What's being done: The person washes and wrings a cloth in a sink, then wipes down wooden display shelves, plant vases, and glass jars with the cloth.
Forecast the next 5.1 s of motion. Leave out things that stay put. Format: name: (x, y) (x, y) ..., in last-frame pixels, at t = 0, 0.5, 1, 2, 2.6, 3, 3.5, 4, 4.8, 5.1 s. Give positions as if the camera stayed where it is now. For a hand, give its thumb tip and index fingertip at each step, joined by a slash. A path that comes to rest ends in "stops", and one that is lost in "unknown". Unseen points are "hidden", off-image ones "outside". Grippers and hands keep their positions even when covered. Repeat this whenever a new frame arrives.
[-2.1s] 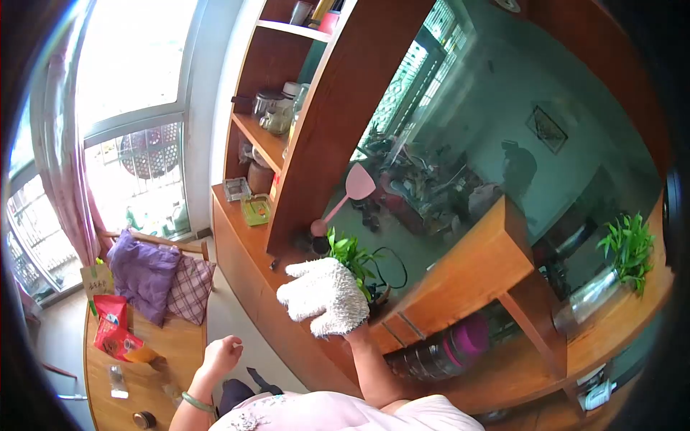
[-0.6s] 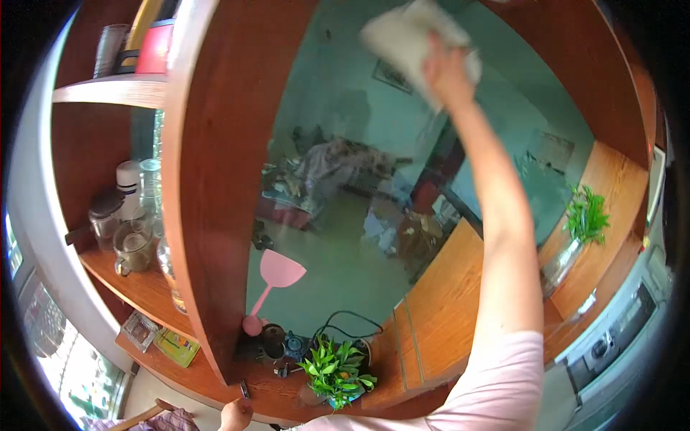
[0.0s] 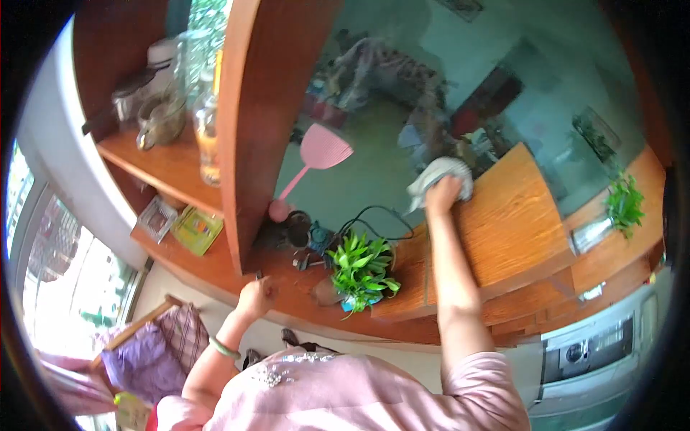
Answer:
white cloth with gray trim: (440, 178) (367, 95) (491, 106) (517, 121) (580, 291) (474, 292) (549, 258) (557, 253) (532, 196) (517, 174)
ribbed glass vase with green plant: (356, 276) (356, 276) (354, 270) (276, 269) (292, 291) (316, 287) (318, 287) (306, 286) (334, 255) (323, 261)
left hand: (274, 291)/(275, 288) (319, 297)/(314, 270) (338, 299)/(335, 281) (263, 308)/(256, 297) (285, 326)/(280, 304) (297, 323)/(294, 295) (307, 319)/(301, 305) (296, 320)/(289, 307) (311, 294)/(305, 276) (319, 307)/(308, 286)
right hand: (436, 176)/(442, 173) (380, 92)/(382, 86) (487, 81)/(498, 75) (509, 112)/(513, 106) (583, 275)/(579, 263) (465, 278)/(484, 271) (529, 255)/(541, 248) (568, 251)/(563, 240) (530, 185)/(541, 167) (518, 162)/(525, 162)

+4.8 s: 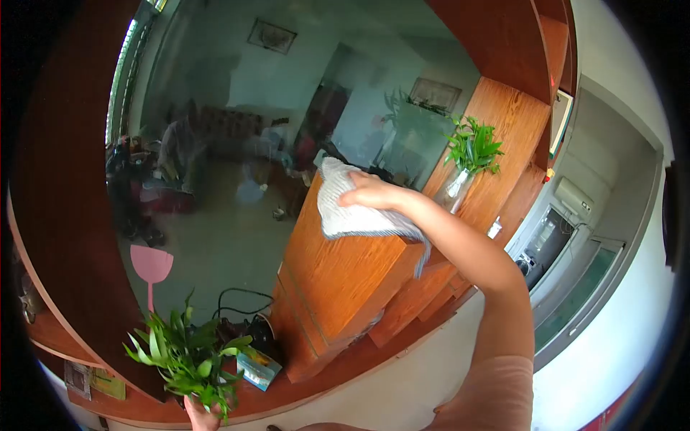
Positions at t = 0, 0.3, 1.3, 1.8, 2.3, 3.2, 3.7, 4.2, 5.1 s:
white cloth with gray trim: (354, 208) (332, 193) (284, 271) (313, 335) (300, 316) (356, 342) (382, 340) (411, 266) (424, 265)
ribbed glass vase with green plant: (196, 364) (187, 373) outside outside outside (201, 425) (238, 415) (221, 423) (245, 407)
left hand: (213, 400)/(198, 386) (224, 408)/(204, 395) outside outside outside outside/(209, 428) (286, 426)/(246, 419) (268, 430)/outside (287, 419)/(268, 416)
right hand: (342, 202)/(353, 173) (324, 184)/(337, 176) (280, 245)/(275, 248) (293, 309)/(295, 318) (283, 297)/(282, 302) (352, 343)/(355, 334) (391, 330)/(387, 324) (397, 249)/(396, 240) (407, 248)/(405, 240)

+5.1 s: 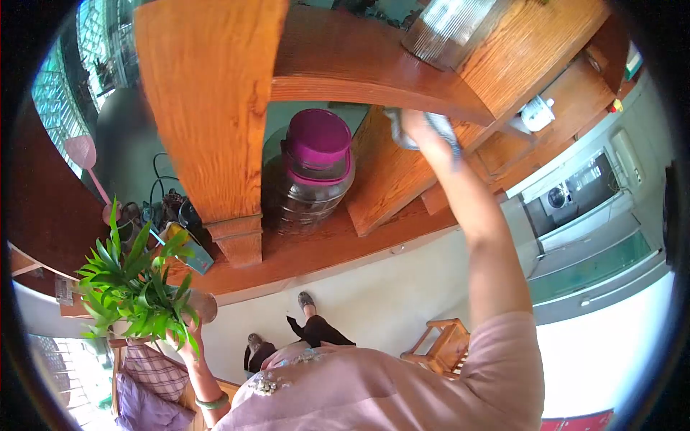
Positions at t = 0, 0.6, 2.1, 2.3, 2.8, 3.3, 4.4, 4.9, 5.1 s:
white cloth with gray trim: (424, 129) (402, 187) (370, 167) (462, 161) (367, 117) (465, 126) (188, 339) (183, 332) (194, 345)
ribbed glass vase with green plant: (148, 296) (144, 314) (97, 348) (103, 322) (104, 284) (97, 286) hidden hidden hidden
left hand: (192, 316)/(174, 309) (192, 335)/(168, 330) (150, 359)/(111, 348) (158, 340)/(114, 325) (171, 318)/(122, 295) (160, 332)/(128, 304) unknown
right hand: (398, 98)/(397, 87) (395, 170)/(387, 169) (425, 124)/(426, 107) (496, 146)/(498, 128) (293, 121)/(305, 85) (451, 116)/(447, 115) (147, 271)/(120, 268) (141, 273)/(118, 267) (176, 303)/(149, 295)

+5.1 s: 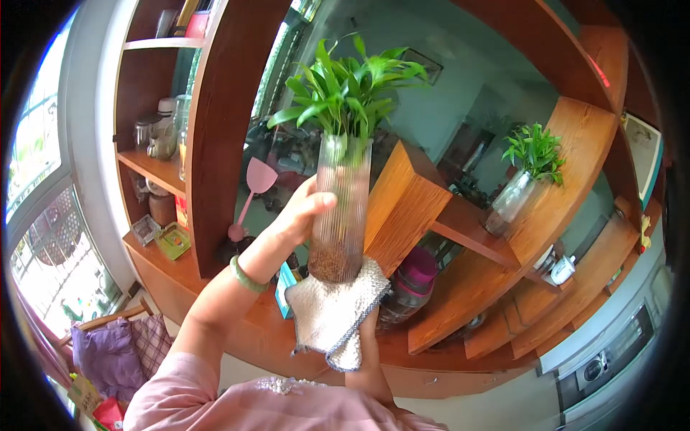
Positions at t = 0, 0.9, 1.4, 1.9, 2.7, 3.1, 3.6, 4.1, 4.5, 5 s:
white cloth with gray trim: (334, 312) (341, 307) (379, 316) (421, 302) (423, 313) (434, 320) (446, 328) (443, 332) (413, 340) (386, 361)
ribbed glass vase with green plant: (345, 164) (351, 226) (395, 263) (425, 270) (456, 275) (459, 278) (466, 294) (454, 295) (449, 292) (435, 311)
left hand: (335, 199)/(351, 174) (357, 282)/(338, 232) (362, 300)/(365, 264) (351, 345)/(368, 309) (389, 330)/(374, 280) (400, 337)/(407, 290) (408, 350)/(412, 297) (412, 351)/(418, 312) (405, 340)/(408, 292) (403, 345)/(402, 307)
right hand: (352, 282)/(331, 274) (329, 302)/(373, 258) (372, 301)/(401, 263) (437, 299)/(413, 258) (435, 300)/(430, 270) unknown

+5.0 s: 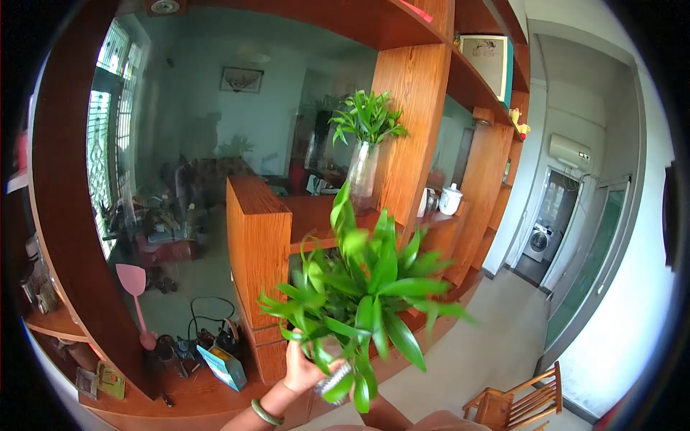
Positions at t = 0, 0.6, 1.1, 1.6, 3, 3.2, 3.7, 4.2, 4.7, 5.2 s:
white cloth with gray trim: (337, 383) (359, 372) (404, 337) (407, 331) (411, 332) (410, 333) (412, 336) stops
ribbed glass vase with green plant: (345, 318) (381, 280) (346, 147) (316, 154) (305, 147) (299, 145) (289, 147) stops
left hand: (339, 363)/(313, 334) (373, 335)/(343, 301) (367, 211)/(324, 187) (329, 197)/(288, 183) (310, 197)/(290, 159) (306, 197)/(284, 159) (294, 191)/(271, 161) (371, 204)/(344, 188) (358, 199)/(341, 181) (365, 186)/(333, 173)
right hand: (340, 356)/(336, 337) (372, 337)/(360, 334) (402, 317)/(401, 318) (404, 313)/(403, 313) (408, 314)/(413, 320) (407, 314)/(412, 321) (410, 317)/(411, 322) (416, 320)/(417, 322) stops

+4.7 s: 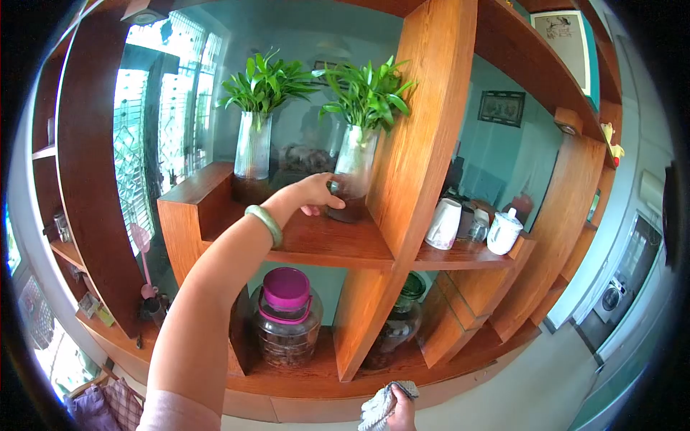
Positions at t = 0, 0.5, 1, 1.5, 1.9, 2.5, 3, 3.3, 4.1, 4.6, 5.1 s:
white cloth with gray trim: (383, 407) (377, 405) (375, 404) (364, 402) (354, 390) (351, 259) (325, 259) (296, 260) (263, 262) (240, 264) (359, 256)
left hand: (343, 207)/(335, 180) (356, 190)/(328, 170) (296, 170)/(270, 163) (270, 163)/(234, 137) (264, 169)/(217, 128) (257, 257)/(242, 229) (263, 241)/(240, 218) (248, 299)/(234, 264) unknown
right hand: (394, 386)/(393, 395) (387, 385)/(387, 391) (388, 385)/(387, 392) (371, 383)/(372, 384) (365, 371)/(360, 371) (346, 235)/(361, 219) (310, 234)/(322, 234) (275, 229)/(289, 227) unknown

